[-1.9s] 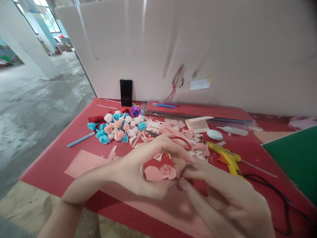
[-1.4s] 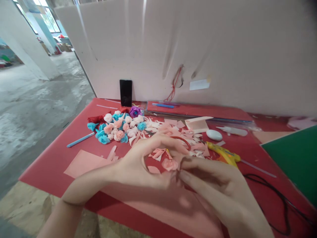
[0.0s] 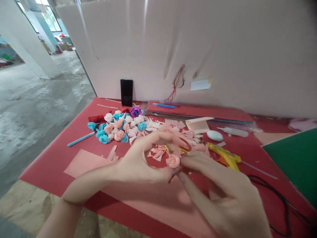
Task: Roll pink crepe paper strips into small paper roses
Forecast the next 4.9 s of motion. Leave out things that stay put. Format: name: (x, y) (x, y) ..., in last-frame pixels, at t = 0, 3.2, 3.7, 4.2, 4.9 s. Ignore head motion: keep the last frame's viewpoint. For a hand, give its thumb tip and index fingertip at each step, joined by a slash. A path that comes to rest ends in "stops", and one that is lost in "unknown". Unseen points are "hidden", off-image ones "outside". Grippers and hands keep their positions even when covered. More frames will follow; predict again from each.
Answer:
pink crepe paper rose: (173, 161) (179, 167) (176, 166) (173, 161) (175, 180)
right hand: (184, 161)/(176, 169) (181, 180)/(170, 184) (181, 178)/(172, 190) (184, 167)/(170, 171) (175, 185)/(173, 199)

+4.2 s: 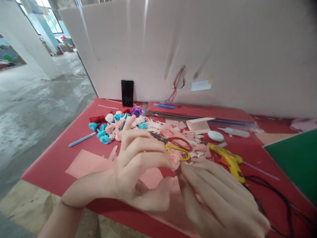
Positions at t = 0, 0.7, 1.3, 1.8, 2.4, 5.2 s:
pink crepe paper rose: (175, 161) (177, 180) (173, 184) (173, 180) (178, 177) (178, 166)
left hand: (166, 163)/(174, 169) (179, 165)/(176, 182) (183, 180)/(173, 188) (182, 181)/(172, 187) (182, 165)/(175, 176) unknown
right hand: (186, 167)/(172, 171) (177, 185)/(175, 199) (172, 190)/(168, 203) (170, 186)/(177, 200) (167, 174)/(176, 190) (176, 167)/(176, 185)

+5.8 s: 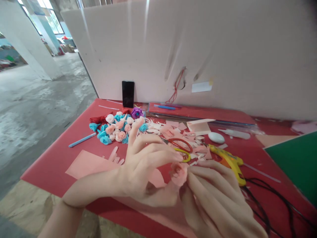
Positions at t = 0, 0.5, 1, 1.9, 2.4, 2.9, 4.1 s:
pink crepe paper rose: (179, 174) (172, 176) (167, 174) (172, 165) (177, 164) (171, 181) (173, 192)
left hand: (174, 167)/(184, 167) (170, 171)/(190, 175) (165, 171)/(183, 168) (162, 144)/(176, 149) (169, 149)/(182, 150) (174, 163)/(187, 163) (181, 184)/(191, 174)
right hand: (185, 174)/(173, 178) (181, 181)/(166, 177) (176, 180)/(162, 175) (172, 162)/(174, 186) (175, 162)/(181, 185) (173, 176)/(175, 193) (174, 189)/(175, 212)

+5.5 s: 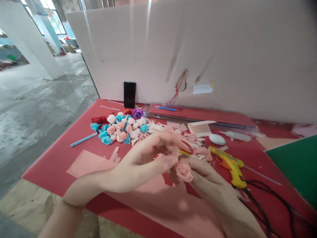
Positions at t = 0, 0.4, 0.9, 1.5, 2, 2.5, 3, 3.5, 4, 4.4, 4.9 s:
pink crepe paper rose: (184, 172) (180, 180) (185, 183) (186, 173) (186, 174) (181, 173) (180, 172) (183, 167) (201, 167) (183, 173) (179, 177)
left hand: (179, 155)/(188, 150) (183, 161)/(191, 158) (176, 151)/(191, 157) (186, 169)/(184, 172) (192, 182)/(183, 178) (189, 181)/(178, 177) (188, 183)/(177, 179) (186, 179)/(181, 172) (175, 153)/(186, 156) (180, 163)/(187, 174) (184, 172)/(183, 178)
right hand: (176, 164)/(179, 188) (173, 173)/(166, 185) (181, 172)/(186, 195) (182, 170)/(184, 193) (183, 174)/(191, 197) (183, 176)/(187, 199) (178, 176)/(176, 202) (178, 168)/(180, 195) (192, 159)/(178, 168) (184, 161)/(172, 169) (178, 161)/(176, 176)

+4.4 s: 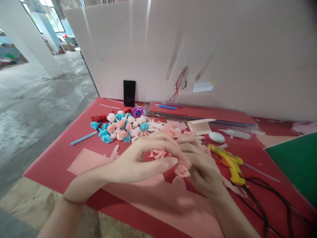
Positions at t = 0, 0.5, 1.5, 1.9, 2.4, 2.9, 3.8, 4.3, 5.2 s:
pink crepe paper rose: (183, 169) (179, 174) (192, 161) (182, 132) (187, 131) (185, 132) (208, 136) (194, 170) (187, 155)
left hand: (180, 159)/(186, 171) (184, 169)/(182, 174) (172, 145)/(172, 155) (182, 180)/(184, 180) (180, 184)/(181, 185) (173, 174)/(177, 179) (169, 136)/(168, 138) (170, 141)/(168, 143) (174, 149)/(195, 153)
right hand: (184, 158)/(172, 166) (178, 158)/(175, 173) (188, 153)/(184, 166) (189, 135)/(191, 151) (188, 134)/(188, 149) (188, 135)/(188, 150) (206, 136)/(199, 153) (190, 156)/(176, 163) (183, 150)/(175, 156)

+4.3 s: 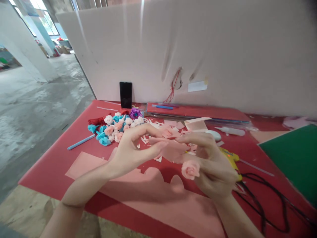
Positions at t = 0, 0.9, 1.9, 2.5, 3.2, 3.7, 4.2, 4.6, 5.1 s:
pink crepe paper rose: (191, 170) (184, 155) (179, 155) (178, 158) (177, 153) (176, 149) (175, 149) (189, 144) (179, 148)
pink crepe paper petal: (171, 149) (172, 148) (174, 147) (175, 148) (172, 145) (170, 148) (169, 148) (178, 149) (173, 156)
left hand: (166, 142)/(164, 144) (170, 149)/(190, 153) (175, 153)/(162, 166) (178, 156)/(170, 166) (178, 153)/(176, 161) (179, 148)/(174, 161) (182, 152)/(178, 158) (171, 145)/(180, 146) (179, 153)/(179, 160)
right hand: (186, 156)/(173, 164) (179, 150)/(172, 157) (175, 148)/(171, 160) (178, 149)/(179, 155) (178, 150)/(175, 154) (181, 154)/(174, 156) (181, 154)/(174, 157) (185, 151)/(184, 147) (173, 155)/(176, 164)

